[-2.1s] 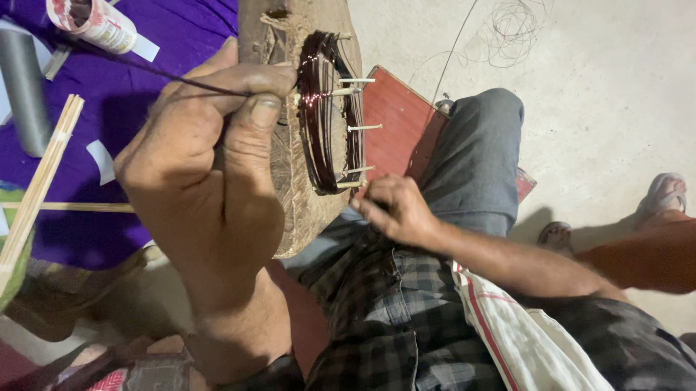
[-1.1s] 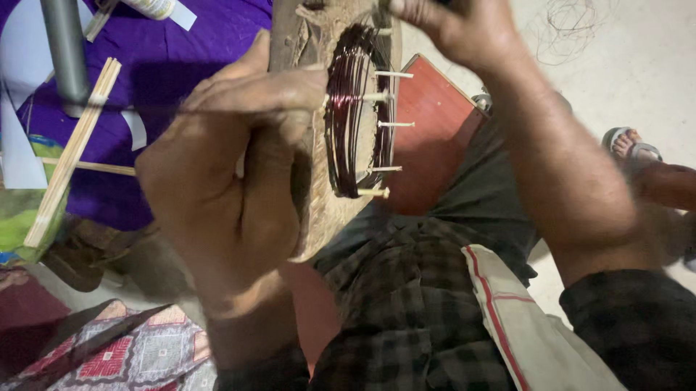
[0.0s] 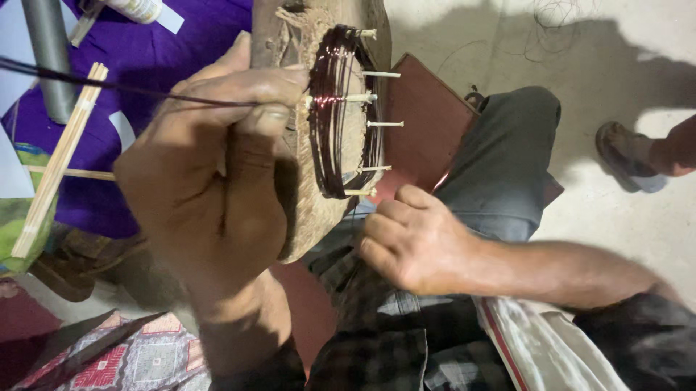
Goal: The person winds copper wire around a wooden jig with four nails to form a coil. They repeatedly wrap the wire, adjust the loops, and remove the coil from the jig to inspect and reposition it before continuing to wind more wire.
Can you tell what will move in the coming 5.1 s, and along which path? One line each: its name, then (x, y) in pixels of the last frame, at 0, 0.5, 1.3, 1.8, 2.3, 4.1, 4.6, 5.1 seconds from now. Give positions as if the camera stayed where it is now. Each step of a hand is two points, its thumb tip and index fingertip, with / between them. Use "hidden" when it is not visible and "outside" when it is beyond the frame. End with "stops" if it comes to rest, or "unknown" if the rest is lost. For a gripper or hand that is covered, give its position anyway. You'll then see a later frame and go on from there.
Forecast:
wooden board jig with nails: (324, 122) (330, 123) (326, 120) (330, 121) (324, 120) (335, 109) (320, 106) (327, 111)
copper wire coil: (344, 112) (350, 114) (340, 110) (338, 108) (336, 104) (343, 99) (323, 96) (342, 101)
left hand: (270, 100)/(282, 112) (268, 94)/(283, 88) (263, 98)/(276, 94) (254, 82)/(269, 83) (254, 90)/(266, 89) (265, 72)/(276, 64) (233, 71)/(245, 71) (261, 75)/(270, 73)

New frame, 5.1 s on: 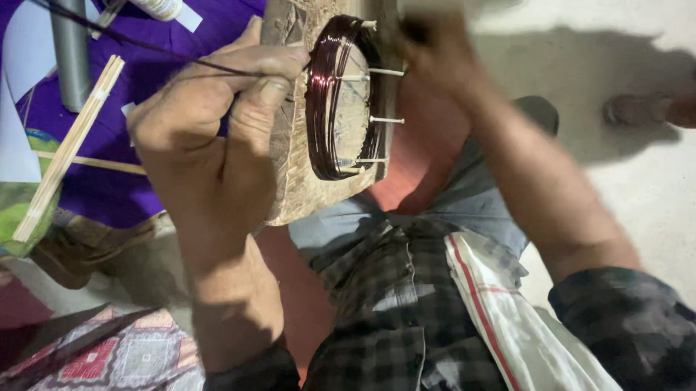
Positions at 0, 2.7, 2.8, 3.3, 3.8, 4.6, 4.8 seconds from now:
wooden board jig with nails: (329, 106) (342, 115) (340, 108) (343, 104) (318, 87) (340, 123) (347, 126)
copper wire coil: (344, 98) (355, 99) (346, 98) (347, 101) (298, 91) (295, 159) (299, 158)
left hand: (271, 72)/(279, 71) (291, 80)/(302, 70) (273, 61)/(289, 63) (337, 146)/(285, 83) (268, 109)/(244, 53) (247, 172)/(232, 162) (250, 168)/(235, 151)

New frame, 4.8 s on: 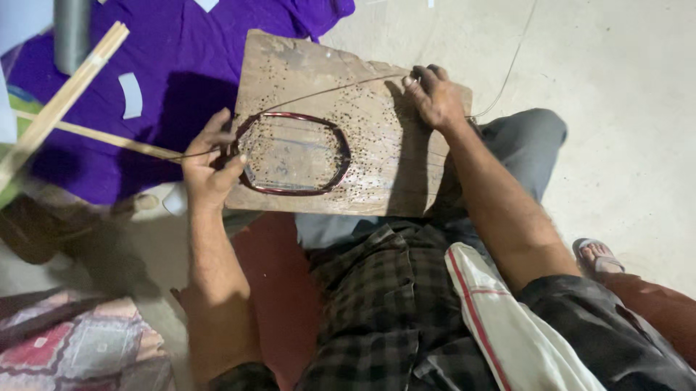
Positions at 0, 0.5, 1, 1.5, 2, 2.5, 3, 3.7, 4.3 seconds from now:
wooden board jig with nails: (343, 130) (337, 130) (309, 131) (320, 127) (341, 125) (319, 142) (315, 149) (293, 157) (255, 143)
copper wire coil: (291, 153) (285, 144) (279, 149) (283, 154) (289, 158) (286, 160) (292, 157) (281, 159) (295, 183)
left hand: (242, 155)/(230, 137) (239, 143)/(227, 122) (232, 149)/(220, 133) (238, 156)/(225, 140) (243, 161)/(231, 141) (240, 163)/(229, 145) (243, 162)/(233, 143) (232, 165)/(220, 145) (265, 174)/(253, 158)
right hand: (405, 76)/(417, 63) (407, 74)/(417, 62) (345, 186)/(324, 165) (344, 191)/(331, 180) (341, 193)/(331, 182) (330, 217)/(332, 187) (293, 130)/(290, 97) (262, 125)/(247, 108) (267, 166)/(266, 158)

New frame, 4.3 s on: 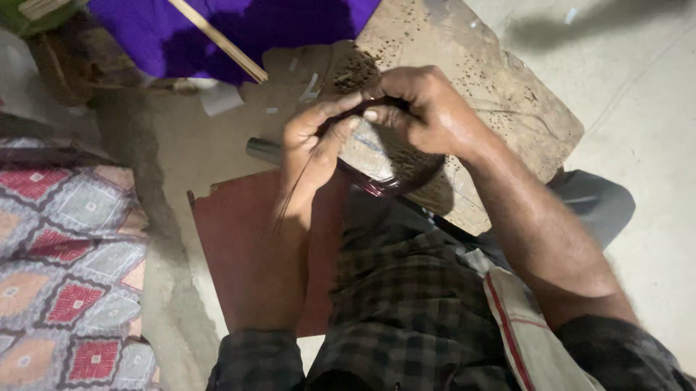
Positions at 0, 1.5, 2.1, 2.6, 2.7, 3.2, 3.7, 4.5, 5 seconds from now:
wooden board jig with nails: (446, 114) (446, 114) (446, 114) (446, 114) (446, 114) (446, 114) (446, 114) (373, 101) (405, 111)
copper wire coil: (383, 147) (388, 155) (400, 154) (407, 167) (410, 158) (414, 162) (404, 156) (509, 108) (565, 126)
left hand: (355, 123)/(355, 101) (371, 125)/(347, 86) (407, 185)/(409, 177) (386, 143)/(377, 100) (380, 125)/(380, 93) (359, 101)/(343, 95) (362, 111)/(339, 86) (267, 51)/(248, 17) (317, 84)/(313, 48)
right hand: (368, 115)/(368, 108) (384, 110)/(383, 119) (397, 101)/(393, 104) (394, 119)/(392, 125) (395, 112)/(395, 119) (400, 100)/(395, 104) (405, 115)/(400, 115) (642, 121)/(634, 109) (681, 112)/(656, 125)

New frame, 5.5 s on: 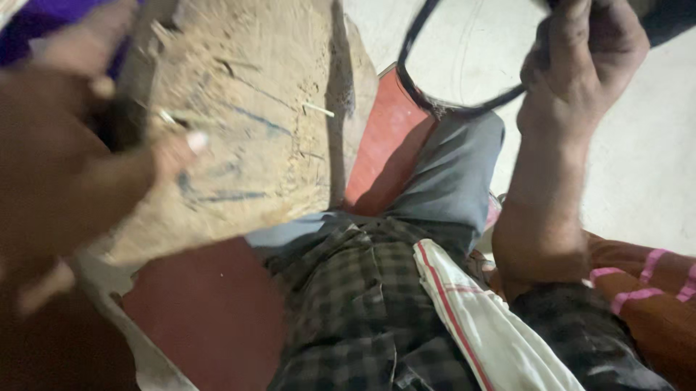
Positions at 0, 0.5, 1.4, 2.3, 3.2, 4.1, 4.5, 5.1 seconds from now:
wooden board jig with nails: (239, 119) (240, 94) (284, 29) (281, 98) (295, 92) (329, 26) (317, 34) (279, 47)
copper wire coil: (473, 49) (424, 33) outside outside outside outside outside outside
left hand: (195, 135)/(176, 29) (302, 153)/(221, 46) (225, 35)/outside outside outside outside outside outside
right hand: (581, 2)/(561, 14) (259, 25)/outside (290, 55)/outside outside/(333, 30) (356, 3)/(338, 35) outside outside (341, 5)/outside

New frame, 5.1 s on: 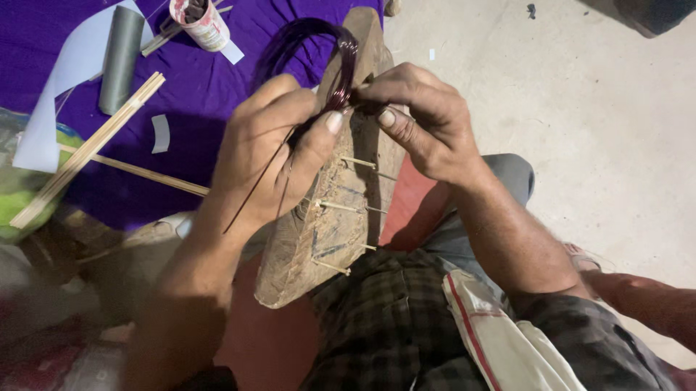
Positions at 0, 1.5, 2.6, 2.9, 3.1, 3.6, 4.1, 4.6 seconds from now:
wooden board jig with nails: (337, 179) (343, 186) (328, 145) (357, 161) (350, 160) (334, 156) (337, 151) (345, 162)
copper wire coil: (304, 76) (307, 121) (271, 88) (281, 106) (285, 113) (281, 125) (272, 123) (272, 129)
left hand: (337, 118)/(328, 119) (331, 126)/(294, 151) (322, 159)/(305, 167) (317, 167)/(293, 172) (332, 176)/(316, 171) (335, 184)/(319, 176) (323, 178)/(302, 174) (319, 184)/(300, 181)
right hand: (374, 121)/(362, 98) (386, 164)/(381, 154) (420, 230)/(426, 220) (397, 233)/(403, 211) (395, 233)/(395, 210) (393, 242)/(385, 223) (387, 232)/(379, 214) (377, 240)/(373, 219)

